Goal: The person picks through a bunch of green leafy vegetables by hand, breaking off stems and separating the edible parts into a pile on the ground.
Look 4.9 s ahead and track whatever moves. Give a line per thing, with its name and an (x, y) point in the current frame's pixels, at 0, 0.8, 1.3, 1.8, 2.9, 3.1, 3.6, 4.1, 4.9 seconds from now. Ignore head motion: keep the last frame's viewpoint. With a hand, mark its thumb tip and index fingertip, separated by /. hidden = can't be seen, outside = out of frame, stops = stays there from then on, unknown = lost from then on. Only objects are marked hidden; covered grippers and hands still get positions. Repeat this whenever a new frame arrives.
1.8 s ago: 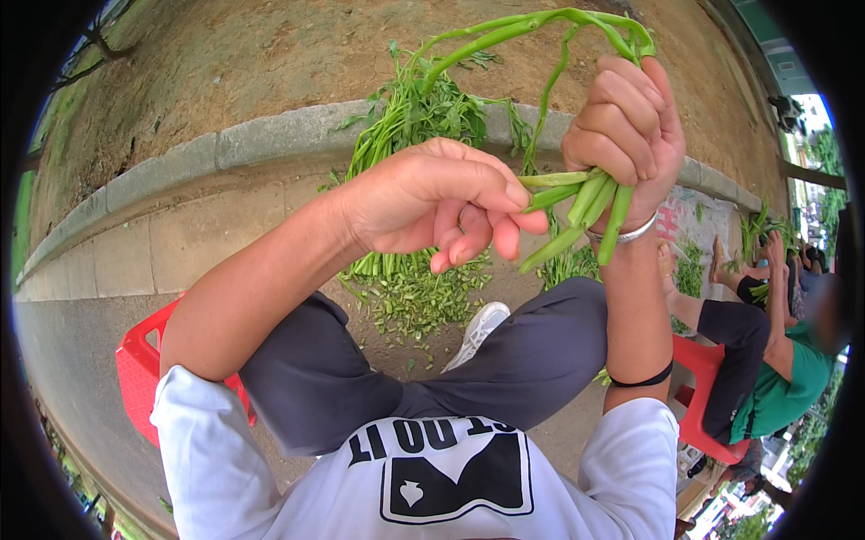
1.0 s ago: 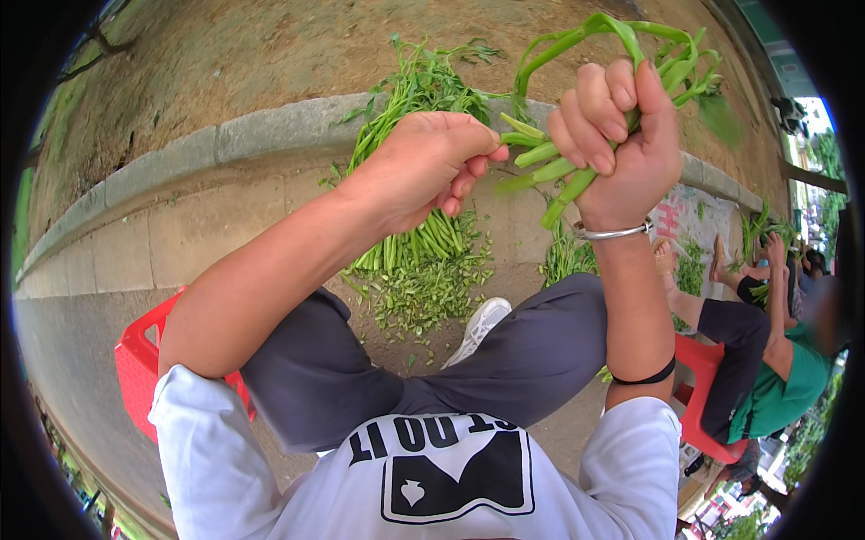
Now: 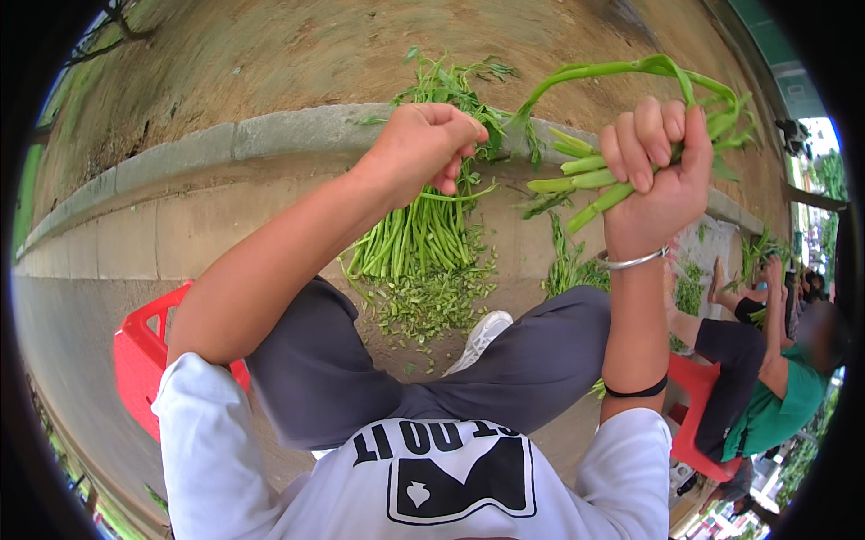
handful of water spinach stalks: (642, 146) (598, 149) (588, 150) (587, 147) (626, 155) (625, 156) (622, 161) (631, 161) (630, 163)
left hand: (483, 132)/(482, 144) (518, 227)/(521, 212) (521, 217)/(516, 219) (513, 205)/(509, 207) (520, 217)/(521, 214) (534, 200)/(537, 205) (548, 220)/(552, 237) (539, 195)/(541, 211) (513, 253)/(512, 235)
right hand: (700, 112)/(680, 138) (648, 94)/(652, 119) (629, 87)/(631, 110) (625, 85)/(627, 111) (679, 100)/(682, 125) (674, 99)/(677, 124) (668, 94)/(675, 126) (689, 101)/(692, 133) (692, 101)/(692, 132)

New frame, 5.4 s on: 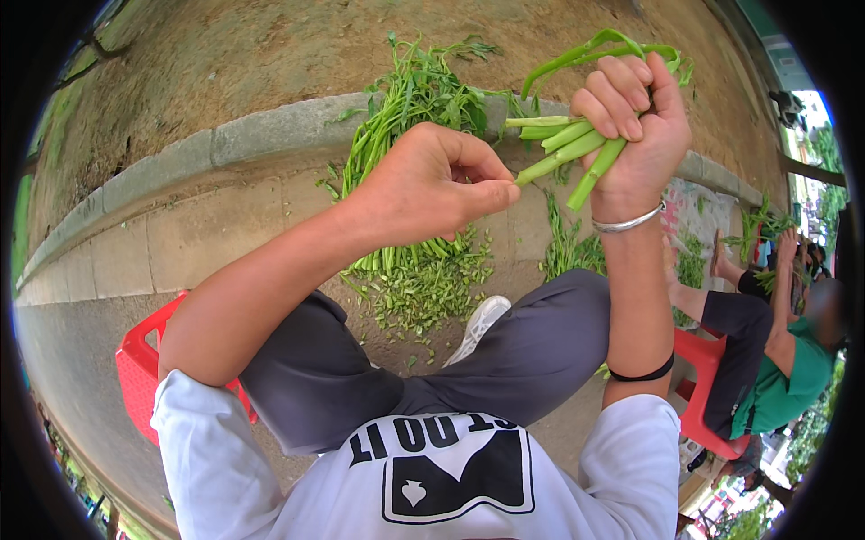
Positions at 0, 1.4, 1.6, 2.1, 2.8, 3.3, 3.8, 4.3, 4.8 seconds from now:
handful of water spinach stalks: (597, 124) (589, 126) (589, 126) (568, 129) (463, 109) (444, 110) (426, 120) (457, 153) (445, 130)
left hand: (516, 192)/(503, 196) (456, 249)/(448, 246) (454, 248)/(444, 242) (502, 190)/(493, 194) (509, 114)/(480, 136) (465, 124)/(464, 128) (446, 139)/(434, 156) (482, 176)/(467, 195) (469, 126)/(458, 156)
right hand: (658, 57)/(656, 84) (630, 49)/(639, 82) (620, 48)/(631, 80) (596, 45)/(603, 78) (434, 146)/(426, 158) (395, 193)/(388, 176) (515, 173)/(504, 165) (530, 143)/(522, 129) (526, 107)/(513, 101)

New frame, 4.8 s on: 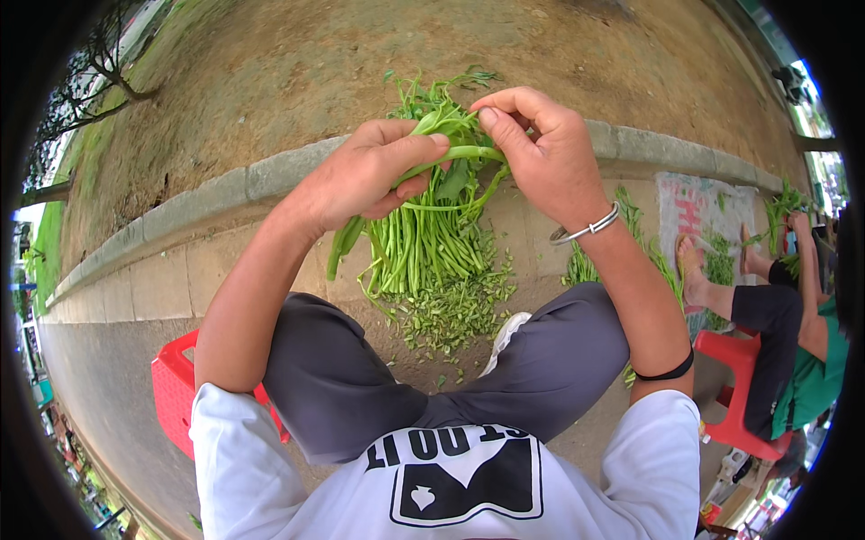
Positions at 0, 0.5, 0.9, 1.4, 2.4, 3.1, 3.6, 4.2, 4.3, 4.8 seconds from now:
handful of water spinach stalks: (426, 146) (421, 145) (424, 146) (432, 137) (376, 124) (356, 108) (395, 137) (362, 103) (356, 106) (345, 132)
left hand: (443, 139)/(442, 167) (438, 148)/(434, 166) (441, 158)/(440, 165) (454, 148)/(455, 138) (383, 133)/(407, 139) (348, 113)/(380, 120) (404, 138)/(420, 150) (359, 97)/(397, 102) (360, 92)/(397, 97) (373, 97)/(401, 104)
right hand: (491, 116)/(482, 114) (503, 167)/(489, 139) (481, 154)/(483, 152) (487, 122)/(489, 124) (490, 174)/(479, 156) (480, 207)/(465, 208) (510, 191)/(501, 191) (460, 245)/(457, 205) (456, 242)/(455, 208) (442, 230)/(450, 211)

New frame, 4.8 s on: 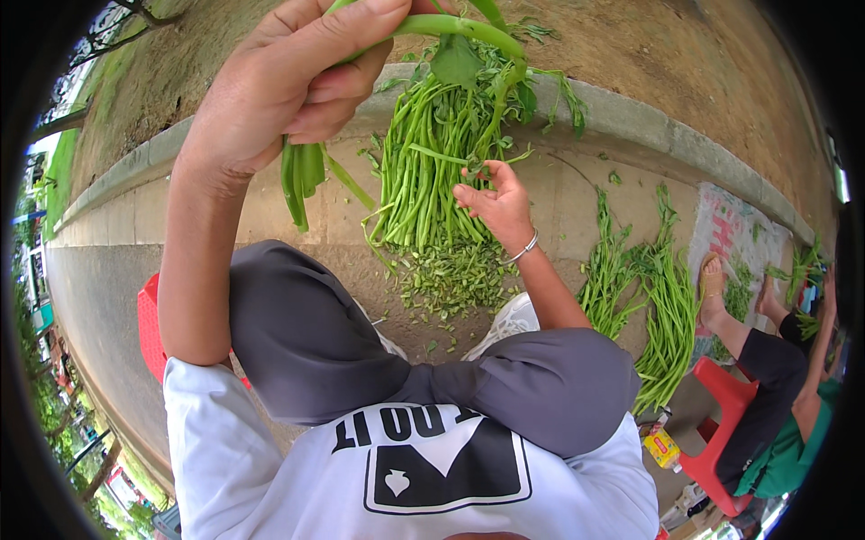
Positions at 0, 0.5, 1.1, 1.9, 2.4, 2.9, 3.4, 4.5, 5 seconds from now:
handful of water spinach stalks: (338, 47) (318, 97) (301, 113) (306, 121) (310, 127) (307, 131) (311, 129) stops
left hand: (383, 1)/(426, 19) outside/(398, 9) outside outside outside/(397, 4) outside/(397, 6) outside/(405, 8) outside/(421, 18) unknown
right hand: (461, 187)/(475, 167) (494, 194)/(487, 170) (494, 206)/(485, 198) (488, 215)/(477, 208) (488, 219)/(477, 211) (490, 223)/(481, 222) (503, 212)/(491, 207) (468, 176)/(461, 157) (463, 201)/(462, 191)

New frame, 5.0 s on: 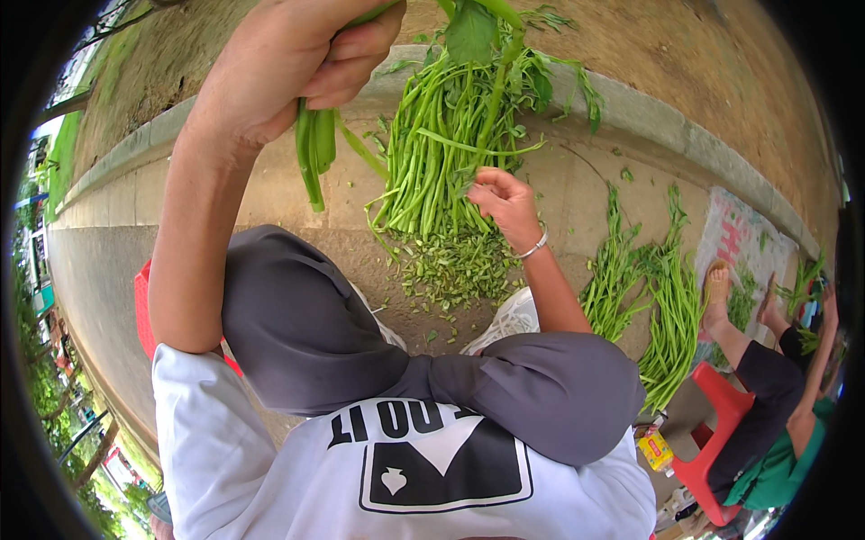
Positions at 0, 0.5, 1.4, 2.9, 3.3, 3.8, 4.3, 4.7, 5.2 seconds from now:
handful of water spinach stalks: (311, 109) (305, 105) (295, 100) (464, 111) (484, 125) (677, 302) (616, 331) (615, 294) (615, 294)
right hand: (473, 190)/(472, 180) (519, 206)/(519, 181) (530, 200)/(522, 194) (471, 193)/(461, 166) (517, 193)/(497, 205) (647, 331)/(637, 340) (551, 395)/(555, 399) (544, 395)/(553, 399) (565, 341)/(572, 341)

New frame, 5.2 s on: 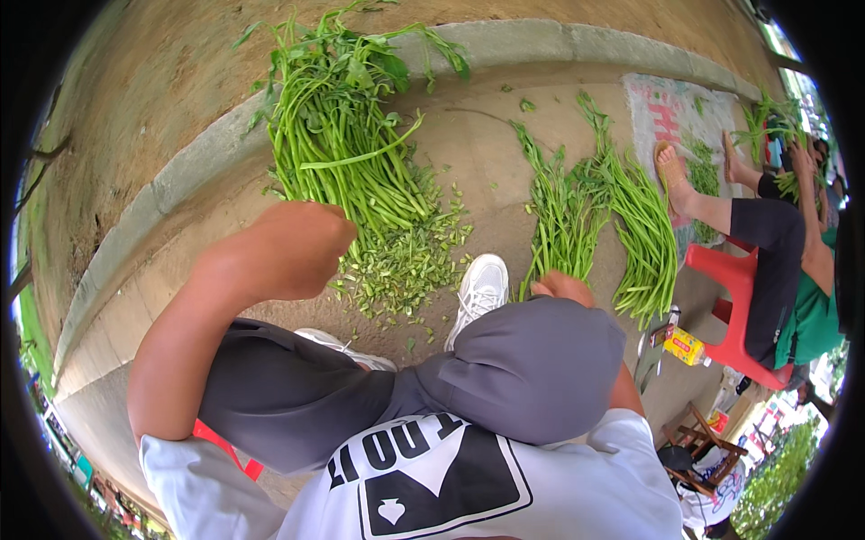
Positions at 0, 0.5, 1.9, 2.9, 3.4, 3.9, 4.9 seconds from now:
thin curved green stem: (294, 262) (294, 262) (294, 262) (294, 262) (294, 262) (302, 262) (222, 161)
left hand: (327, 261)/(331, 258) (335, 309)/(339, 305) (283, 204)/(278, 208) (301, 213)/(298, 203) (250, 181)/(247, 181) (305, 251)/(300, 240) (243, 177)/(243, 175)
right hand: (537, 293)/(545, 289) (367, 187)/(374, 145) (389, 162)/(398, 140) (393, 166)/(399, 160) (397, 173)/(415, 144) (454, 267)/(453, 249) (439, 266)/(437, 259)

